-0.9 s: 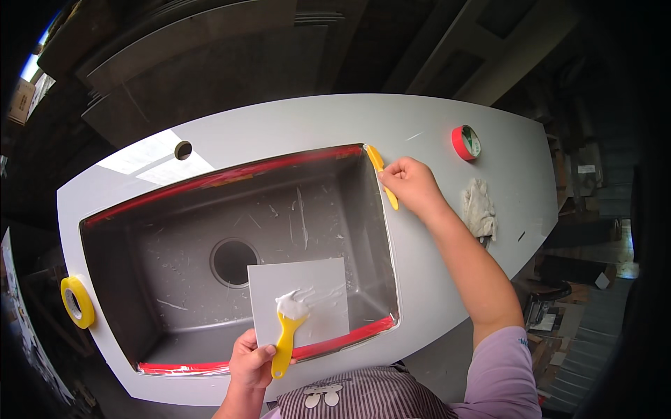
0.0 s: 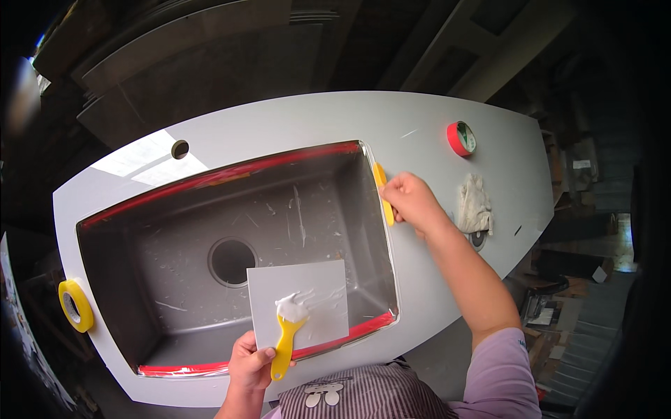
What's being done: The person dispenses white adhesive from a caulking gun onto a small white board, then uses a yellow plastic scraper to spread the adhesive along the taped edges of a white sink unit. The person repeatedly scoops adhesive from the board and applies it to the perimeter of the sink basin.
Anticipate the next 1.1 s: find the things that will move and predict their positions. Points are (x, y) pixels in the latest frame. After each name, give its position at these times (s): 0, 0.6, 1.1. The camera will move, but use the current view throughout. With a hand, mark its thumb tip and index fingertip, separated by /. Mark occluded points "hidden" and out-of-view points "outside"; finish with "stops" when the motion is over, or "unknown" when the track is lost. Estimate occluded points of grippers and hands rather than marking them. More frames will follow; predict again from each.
narrow yellow plastic scraper: (384, 194) (379, 197) (403, 258)
right hand: (379, 189)/(385, 194) (375, 194)/(384, 199) (399, 257)/(402, 259)

